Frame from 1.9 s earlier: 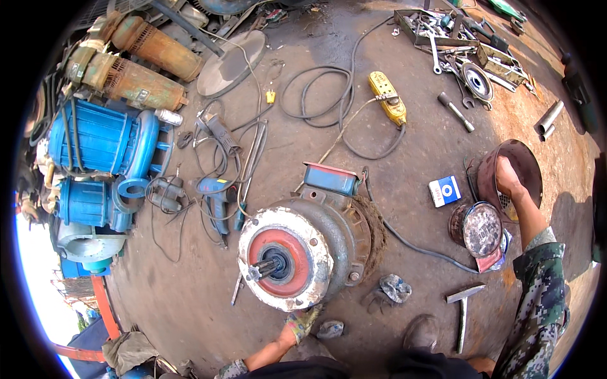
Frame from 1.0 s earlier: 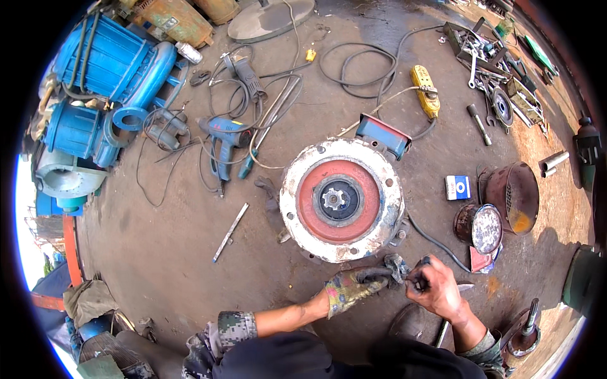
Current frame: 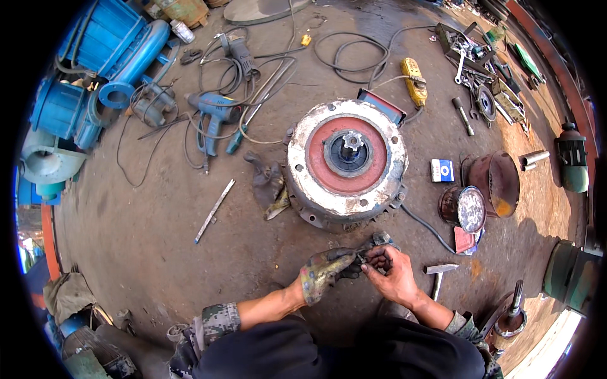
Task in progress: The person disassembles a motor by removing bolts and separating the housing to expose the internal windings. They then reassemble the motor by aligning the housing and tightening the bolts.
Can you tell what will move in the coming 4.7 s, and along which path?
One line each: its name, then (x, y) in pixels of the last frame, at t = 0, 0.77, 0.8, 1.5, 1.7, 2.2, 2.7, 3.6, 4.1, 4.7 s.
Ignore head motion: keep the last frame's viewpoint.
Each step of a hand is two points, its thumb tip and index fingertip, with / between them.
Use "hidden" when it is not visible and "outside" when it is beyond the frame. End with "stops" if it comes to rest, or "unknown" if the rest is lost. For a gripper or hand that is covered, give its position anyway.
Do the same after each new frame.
dark steel bolt: (362, 259) (369, 273) (370, 276) hidden hidden hidden hidden hidden hidden hidden
left hand: (343, 264)/(353, 254) (346, 278)/(360, 267) (345, 277)/(360, 266) (323, 254)/(337, 243) (316, 254)/(328, 244) (324, 264)/(327, 236) (324, 263)/(329, 234) (333, 257)/(341, 238) (335, 256)/(342, 241) (324, 246)/(333, 241)
right hand: (363, 268)/(369, 256) (374, 285)/(362, 276) (374, 286)/(363, 277) (357, 250)/(336, 227) (363, 251)/(341, 222) (369, 251)/(344, 217) (369, 254)/(342, 225) (356, 240)/(339, 219) (358, 245)/(335, 222) (360, 243)/(337, 216)

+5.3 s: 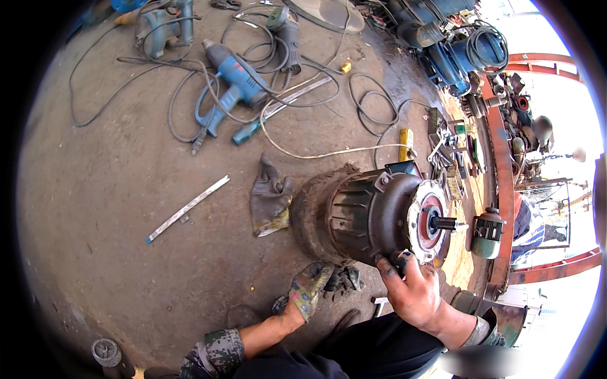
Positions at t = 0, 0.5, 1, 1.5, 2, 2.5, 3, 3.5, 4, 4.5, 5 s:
long dark steel bolt: hidden hidden hidden hidden hidden (379, 175) (373, 172) (372, 172) (371, 172) (372, 173) (476, 218)
left hand: (323, 289)/(334, 270) (312, 279)/(324, 262) (370, 190)/(377, 169) (364, 178)/(368, 158) (362, 171)/(365, 166) (388, 229)/(359, 179) (398, 234)/(368, 185) (397, 232)/(366, 185) (399, 230)/(366, 186) (395, 228)/(360, 185) (384, 227)/(354, 184)
right hand: (394, 280)/(381, 260) (381, 277)/(389, 274) (400, 317)/(403, 300) (437, 259)/(436, 261) (458, 247)/(458, 244) (388, 184)/(400, 175) (391, 186)/(398, 176) (388, 187)/(396, 172) (392, 183)/(401, 168) (394, 183)/(400, 167) (483, 207)/(477, 209)

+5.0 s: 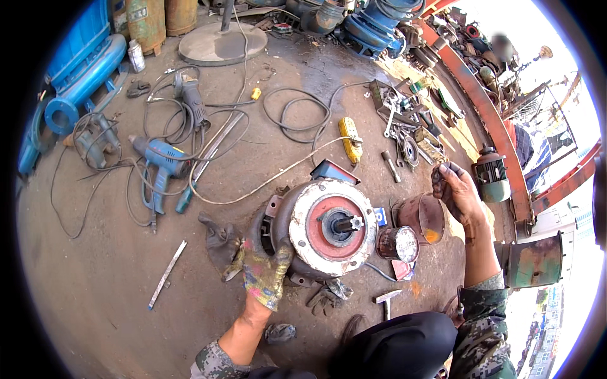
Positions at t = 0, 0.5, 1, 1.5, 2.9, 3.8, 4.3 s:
long dark steel bolt: (440, 182) (387, 253) hidden hidden hidden hidden hidden
left hand: (297, 247)/(266, 214) (240, 264)/(236, 238) (248, 266)/(245, 238) (254, 242)/(233, 216) (287, 239)/(287, 215) (316, 231)/(332, 201) (309, 225)/(310, 204)
right hand: (443, 166)/(437, 171) (377, 261)/(385, 246) (358, 260)/(364, 248) (366, 256)/(370, 250) (366, 258)/(371, 249) (361, 261)/(364, 255) (367, 254)/(376, 241)

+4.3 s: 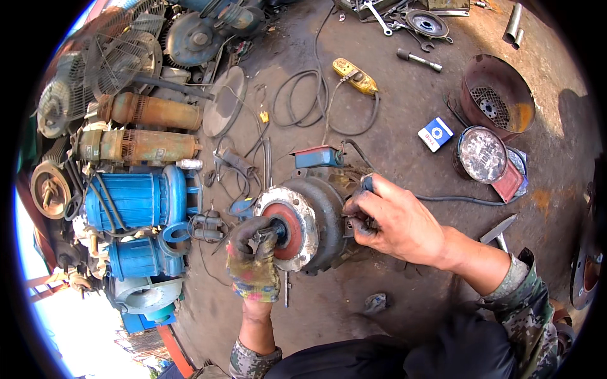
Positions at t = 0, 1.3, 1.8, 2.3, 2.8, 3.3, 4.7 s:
motor end housing with flange and rotor shaft: (299, 226) (299, 226) (299, 226) (317, 235) (325, 239) (306, 246) (288, 269)
left hand: (270, 236)/(261, 222) (282, 248)/(263, 219) (255, 234)/(261, 224) (274, 255)/(288, 255) (308, 272)/(317, 265) (295, 301)/(303, 289) (271, 307)/(287, 311)
right hand: (358, 227)/(355, 211) (495, 98)/(496, 93) (357, 233)/(363, 231) (328, 223)/(360, 217) (328, 232)/(347, 218) (270, 235)/(324, 215) (203, 300)/(299, 252)

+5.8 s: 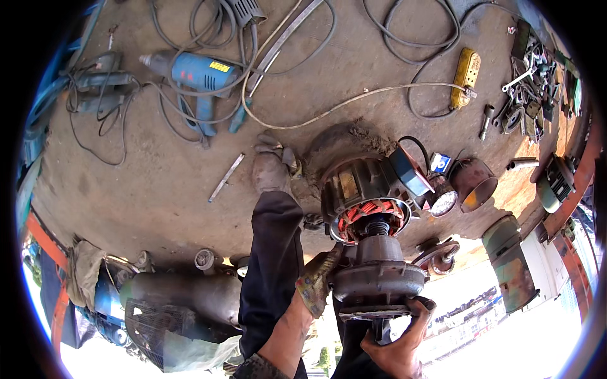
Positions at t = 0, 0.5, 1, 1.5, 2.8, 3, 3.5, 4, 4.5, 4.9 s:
motor end housing with flange and rotor shaft: (377, 278) (381, 294) (401, 319) (417, 328) (400, 324) (405, 326) (398, 327) (393, 320) (397, 314) (390, 308)
left hand: (336, 262)/(341, 253) (356, 251)/(375, 261) (397, 285)/(408, 278) (417, 314)/(416, 293) (402, 300)/(401, 284) (407, 300)/(406, 284) (402, 298)/(405, 284) (389, 291)/(395, 283) (386, 278)/(403, 275) (371, 266)/(387, 262)
right hand: (368, 337)/(408, 300) (368, 357)/(414, 321) (393, 378)/(435, 342) unknown

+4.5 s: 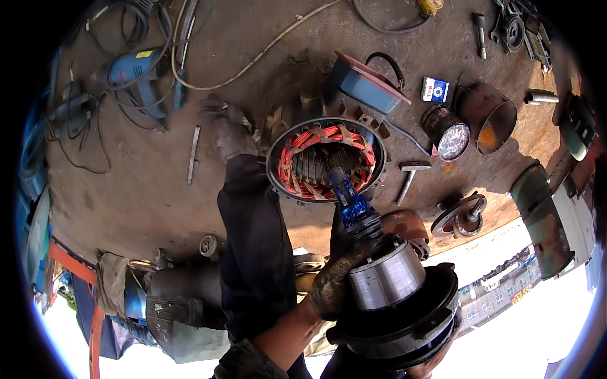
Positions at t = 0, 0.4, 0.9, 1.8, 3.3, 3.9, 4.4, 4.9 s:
motor end housing with flange and rotor shaft: (391, 296) (377, 288) (377, 279) (345, 246) (349, 249) (352, 250) (354, 260) (357, 265)
left hand: (364, 244)/(394, 238) (342, 228)/(368, 221) (340, 206)/(367, 205) (305, 183)/(344, 195) (269, 244)/(284, 260) (275, 277)/(255, 244) (276, 278)/(260, 246) (266, 285)/(258, 256)
right hand: (423, 349)/(444, 312) (384, 351)/(435, 313) (376, 354)/(446, 290) (355, 338)/(415, 274) (350, 339)/(427, 274) (345, 337)/(417, 277) (356, 344)/(419, 286) (352, 362)/(428, 324)

